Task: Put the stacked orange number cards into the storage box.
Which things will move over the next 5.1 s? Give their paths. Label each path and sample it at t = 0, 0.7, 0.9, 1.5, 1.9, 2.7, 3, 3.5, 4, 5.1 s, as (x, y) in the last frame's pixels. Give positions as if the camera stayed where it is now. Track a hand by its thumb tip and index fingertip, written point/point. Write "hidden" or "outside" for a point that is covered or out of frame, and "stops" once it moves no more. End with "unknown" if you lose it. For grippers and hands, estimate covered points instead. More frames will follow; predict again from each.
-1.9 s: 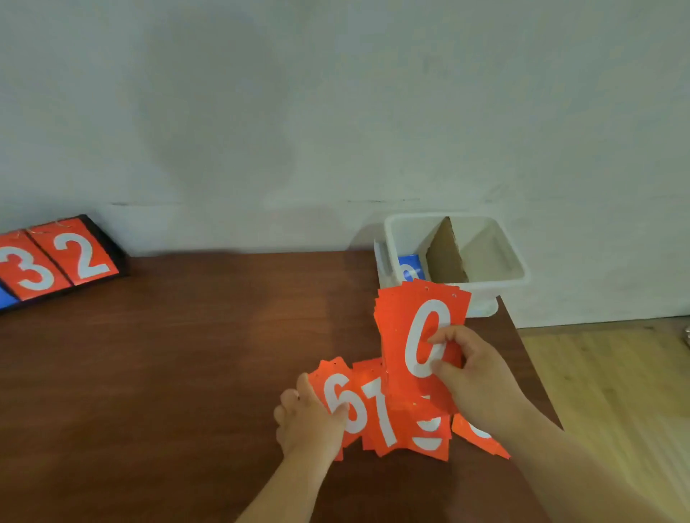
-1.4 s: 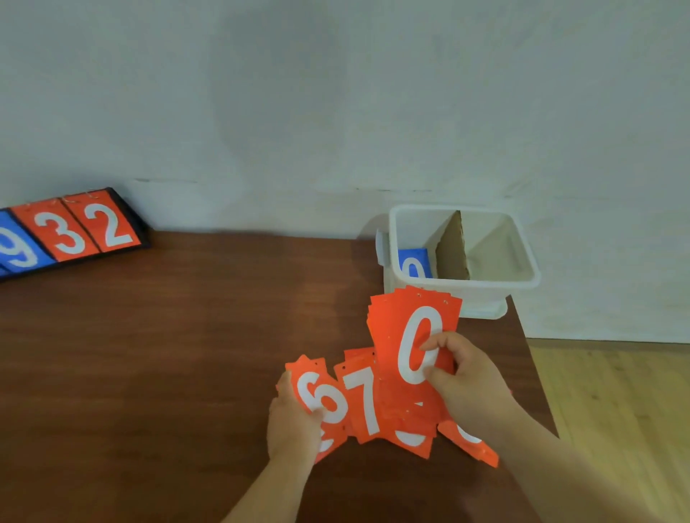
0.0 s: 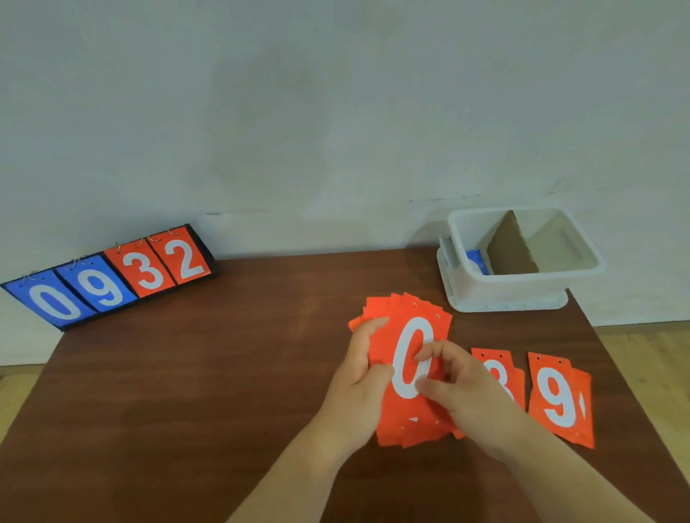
stack of orange number cards with 0 on top: (410, 367) (599, 377) (604, 379) (542, 351) (467, 355) (492, 365) (571, 360) (630, 383) (599, 378) outside
orange number 7 cards: hidden (459, 373) (458, 376) (427, 378) (407, 354) hidden hidden hidden hidden hidden
orange number 8 cards: (498, 374) (498, 374) (498, 374) (498, 374) (498, 374) (498, 374) (498, 374) (513, 391) (495, 378) hidden
left hand: (383, 365)/(391, 322) (469, 394)/(426, 354) (466, 401)/(426, 355) (413, 379)/(395, 337) (397, 345)/(387, 308) (459, 356)/(463, 304) (474, 369)/(464, 336) (506, 419)/(463, 366) (494, 397)/(471, 357) (579, 399)/(528, 359)
right hand: (416, 384)/(413, 363) (613, 398)/(606, 375) (620, 400)/(613, 377) (555, 368)/(549, 348) (473, 371)/(469, 349) (496, 380)/(499, 361) (580, 380)/(580, 361) (642, 401)/(640, 381) (611, 394)/(607, 376) outside

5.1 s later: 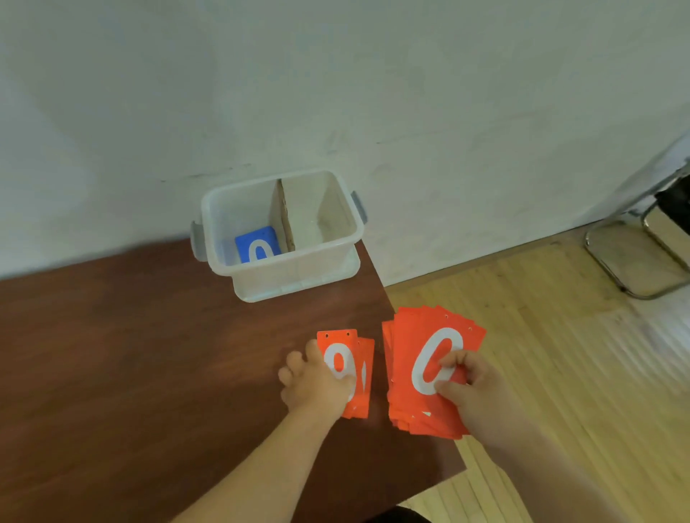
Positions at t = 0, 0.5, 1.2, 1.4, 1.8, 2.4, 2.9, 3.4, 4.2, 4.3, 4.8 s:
stack of orange number cards with 0 on top: (430, 369) (432, 370) (248, 390) (140, 434) outside (23, 347) (98, 318) (105, 314) (118, 312) (116, 308) (112, 312)
orange number 9 cards: (346, 371) (348, 386) (188, 397) hidden hidden hidden hidden hidden hidden hidden hidden
left hand: (352, 373)/(311, 342) (345, 390)/(327, 353) (195, 403)/(191, 375) (147, 432)/(121, 395) outside (24, 342)/(26, 304) (87, 327)/(92, 299) (95, 323)/(102, 291) (103, 326)/(105, 302) (110, 320)/(107, 296) (103, 318)/(101, 291)
right hand: (437, 387)/(437, 368) (442, 388)/(437, 370) (273, 388)/(266, 383) (174, 434)/(156, 425) (64, 423)/(74, 356) (64, 334)/(60, 302) (124, 311)/(123, 292) (131, 314)/(131, 284) (148, 314)/(146, 285) (143, 314)/(138, 282) (136, 310)/(133, 287)

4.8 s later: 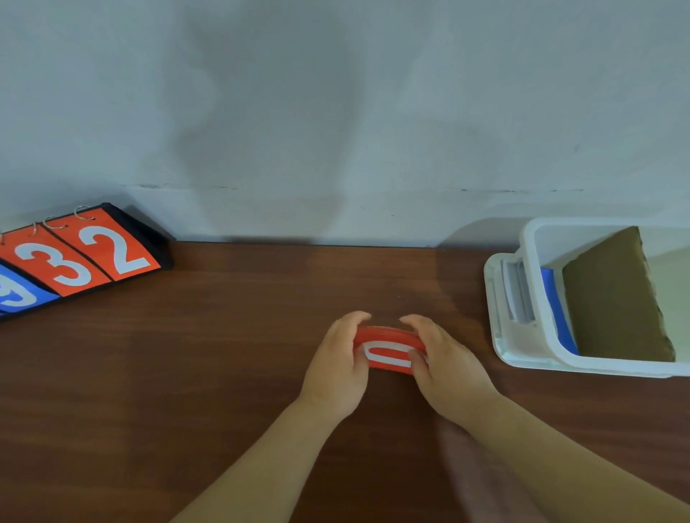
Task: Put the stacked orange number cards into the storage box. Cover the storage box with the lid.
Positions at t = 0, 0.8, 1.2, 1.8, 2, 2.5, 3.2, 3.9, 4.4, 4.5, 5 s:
stack of orange number cards with 0 on top: (389, 348) outside outside outside (674, 315) (674, 327) (642, 501) (600, 475) stops
white plastic storage box: (607, 297) (607, 297) (607, 297) (607, 297) (607, 297) (569, 300) (537, 439) (490, 440) stops
white plastic lid with gray handle: (517, 345) (517, 345) (517, 345) (517, 345) (517, 345) (517, 345) (517, 345) (530, 305) (536, 285) (548, 280) (575, 385)
left hand: (366, 342)/(367, 308) (555, 442)/(606, 384) outside (552, 326)/(550, 282) (541, 326)/(542, 282) (535, 325)/(536, 284) (565, 512)/(583, 422) (540, 325)/(494, 284) (589, 253)/(492, 234) (562, 241)/(508, 234) (678, 514)/(652, 395)
right hand: (405, 348)/(401, 315) outside outside outside (671, 287)/(653, 291) outside outside outside outside outside outside

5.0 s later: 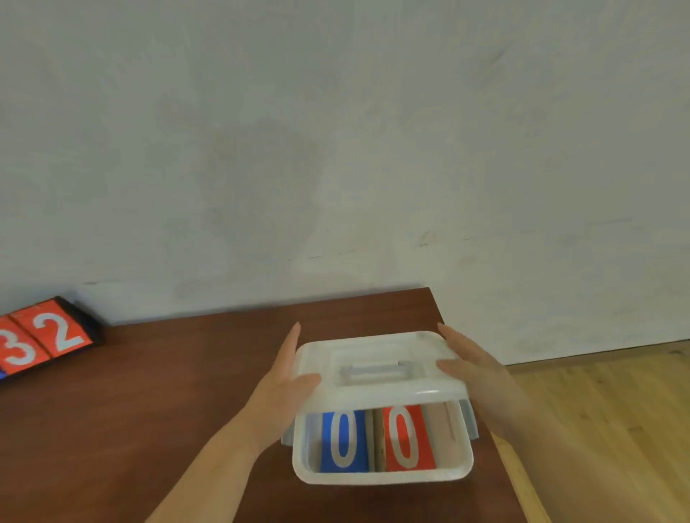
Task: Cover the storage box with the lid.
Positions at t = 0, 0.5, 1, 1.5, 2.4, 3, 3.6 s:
white plastic lid with gray handle: (377, 371) (379, 436) (381, 435) (380, 435) (380, 437) (375, 440) (373, 440)
left hand: (321, 374)/(305, 321) (354, 468)/(330, 398) (354, 469)/(337, 404) (354, 468)/(337, 405) (353, 468)/(336, 406) (324, 444)/(274, 410) (307, 440)/(289, 409)
right hand: (435, 363)/(434, 328) (417, 443)/(440, 381) (422, 434)/(462, 384) (458, 431)/(457, 394) (458, 430)/(458, 390) (395, 441)/(408, 384) (391, 446)/(404, 388)

